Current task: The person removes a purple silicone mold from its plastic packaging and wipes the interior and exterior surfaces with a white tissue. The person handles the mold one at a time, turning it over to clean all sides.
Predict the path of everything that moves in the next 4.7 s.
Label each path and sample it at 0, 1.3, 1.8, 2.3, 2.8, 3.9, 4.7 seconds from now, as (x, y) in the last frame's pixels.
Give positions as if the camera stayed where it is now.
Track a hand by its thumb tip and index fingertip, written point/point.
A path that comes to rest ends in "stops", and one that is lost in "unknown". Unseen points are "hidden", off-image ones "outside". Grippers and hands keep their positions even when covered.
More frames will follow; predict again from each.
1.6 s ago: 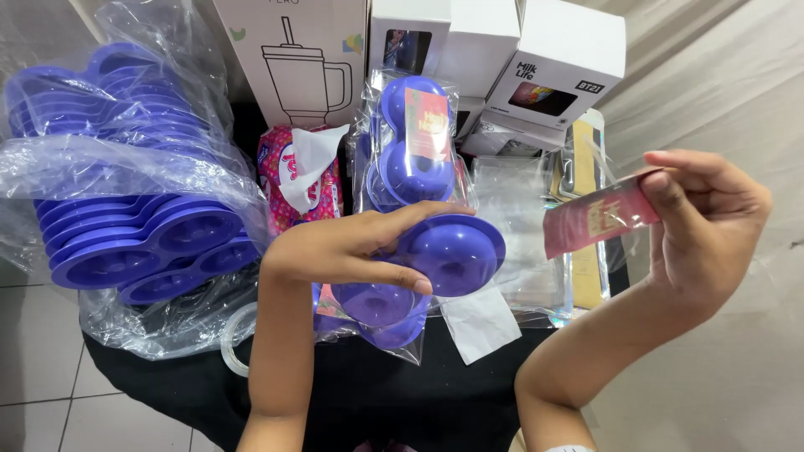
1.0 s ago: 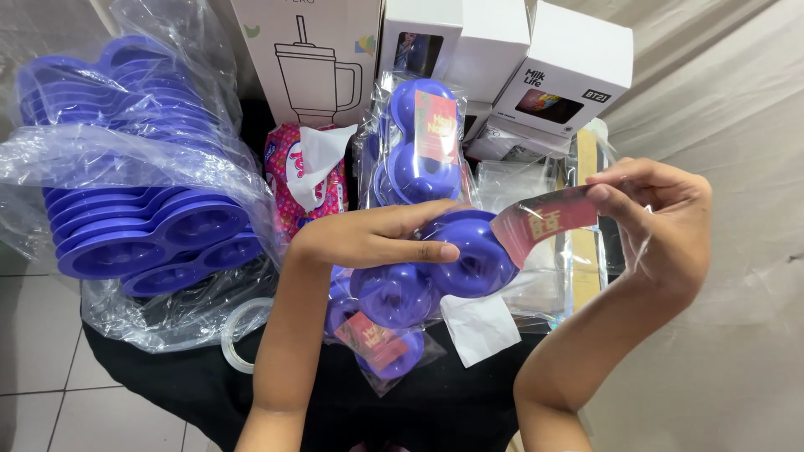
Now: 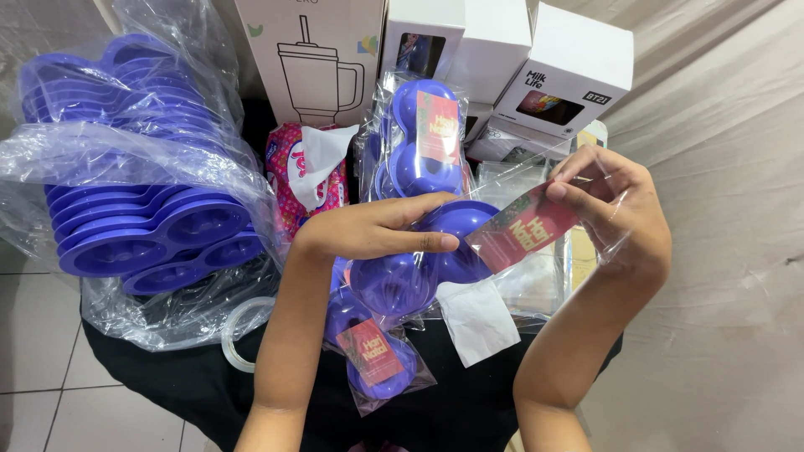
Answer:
purple mold in clear bag: (430, 264) (422, 248) (374, 195) (372, 194) (391, 215) (422, 253) (432, 256)
red Hari Natal card: (523, 230) (515, 202) (406, 67) (413, 71) (466, 101) (522, 237) (478, 262)
bagged purple mold with red card: (368, 345) (365, 354) (392, 329) (370, 290) (368, 296) (382, 296) (382, 296)
left hand: (454, 243)/(484, 224) (436, 225)/(452, 174) (343, 154)/(370, 95) (347, 150)/(373, 96) (387, 185)/(403, 131) (444, 254)/(466, 229) (454, 231)/(474, 221)
right hand: (549, 189)/(566, 189) (392, 406)/(403, 385) (467, 329)/(452, 319) (450, 277)/(451, 252) (391, 317)/(388, 299) (593, 225)/(618, 218) (566, 257)/(579, 235)

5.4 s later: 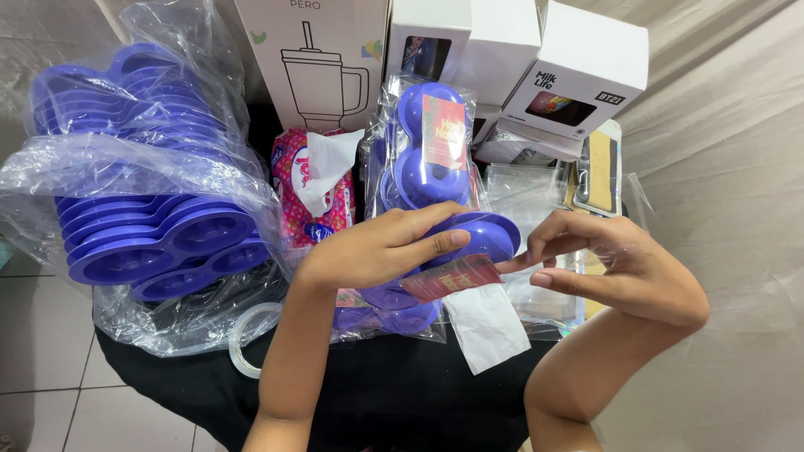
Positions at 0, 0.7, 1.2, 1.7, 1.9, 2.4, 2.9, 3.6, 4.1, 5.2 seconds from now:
purple mold in clear bag: (440, 261) (442, 261) (450, 241) (417, 261) (426, 288) (515, 242) (484, 252) (484, 250) (481, 277) (522, 278)
red Hari Natal card: (450, 277) (431, 285) (443, 267) hidden hidden hidden hidden hidden hidden hidden
left hand: (466, 236)/(481, 238) (468, 231)/(486, 226) (453, 193)/(448, 229) (453, 208)/(491, 198) (479, 236)/(525, 245) (433, 170)/(496, 168) (442, 204)/(450, 180) (423, 226)/(424, 214) (446, 256)/(445, 215) (522, 256)/(582, 209)
right hand: (536, 279)/(538, 267) (519, 303)/(503, 271) (655, 172)/(683, 177) (534, 228)/(505, 152) (528, 233)/(483, 184) (588, 221)/(588, 174) (542, 218)/(538, 178) (583, 226)/(597, 219) (571, 241)/(572, 224) (689, 225)/(695, 228)

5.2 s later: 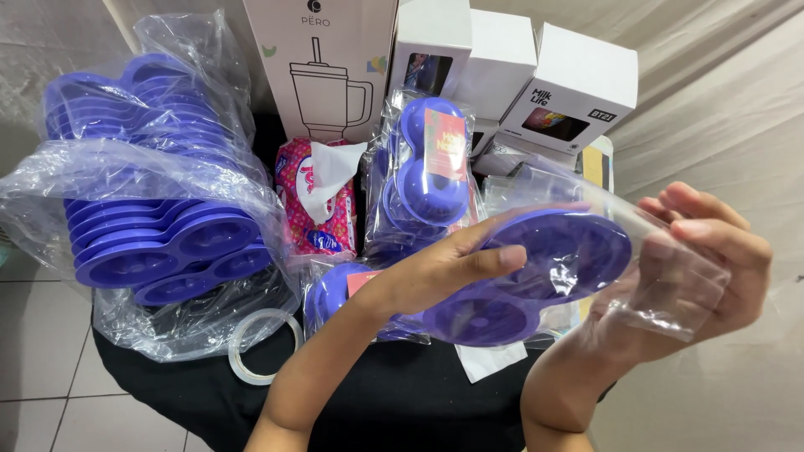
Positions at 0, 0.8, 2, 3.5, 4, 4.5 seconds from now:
purple mold in clear bag: (521, 276) (496, 248) (491, 241) (480, 222) (373, 190) (482, 243)
left hand: (523, 252)/(578, 212) (438, 199)/(461, 188) (428, 204)/(444, 195) (452, 209)/(459, 169) (333, 183)/(328, 145) (411, 233)/(460, 168)
right hand: (677, 227)/(683, 231) (527, 248)/(539, 258) (506, 237)/(510, 251) (535, 265)/(554, 245) (625, 261)/(602, 205) (545, 280)/(570, 246)

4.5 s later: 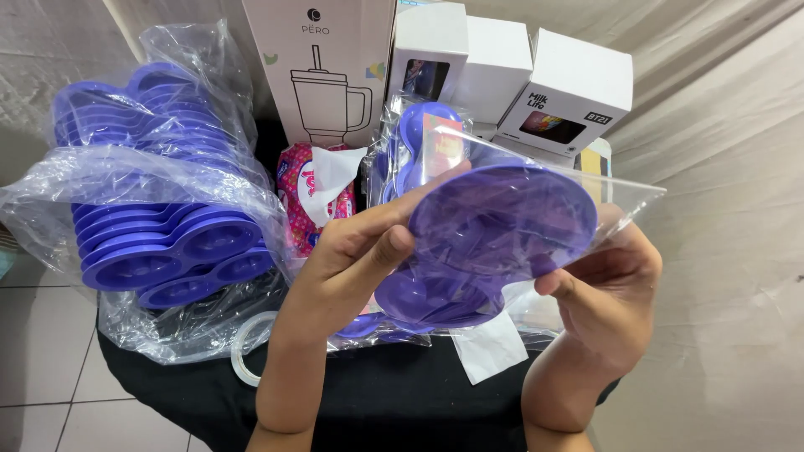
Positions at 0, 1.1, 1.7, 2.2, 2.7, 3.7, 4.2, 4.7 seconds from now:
purple mold in clear bag: (477, 245) (475, 260) (477, 261) (467, 286) (462, 295) (493, 247) (518, 256) (410, 265)
left hand: (406, 235)/(455, 172) (456, 222)/(468, 213) (493, 276)/(483, 205) (487, 266)/(489, 244) (487, 251)/(476, 255) (467, 239)/(459, 156) (465, 248)/(461, 170) (157, 170)/(173, 118)
right hand: (541, 282)/(565, 247) (572, 229)/(579, 240) (565, 241)/(569, 251) (490, 267)/(505, 238) (511, 266)/(523, 268) (545, 257)/(611, 176) (499, 339)/(499, 206) (455, 336)/(437, 228)

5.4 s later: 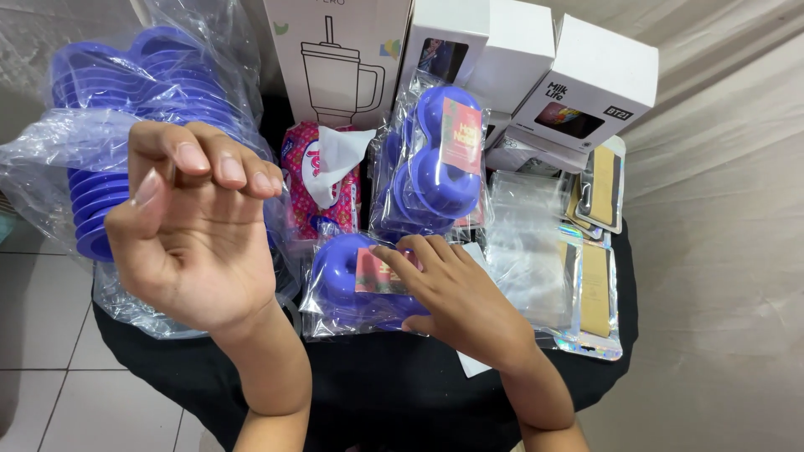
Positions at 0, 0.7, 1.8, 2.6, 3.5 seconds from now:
stack of bagged purple molds with red cards: (445, 151) (442, 149) (438, 150) (414, 150) (415, 151)
left hand: (157, 186)/(195, 174) (262, 194)/(301, 188) (301, 195)/(340, 189) (307, 196)/(346, 192) (297, 201)/(338, 194)
right hand: (408, 327)/(377, 254) (472, 134)/(486, 119) (459, 145)/(488, 115) (432, 165)/(458, 116) (460, 157)/(506, 108)

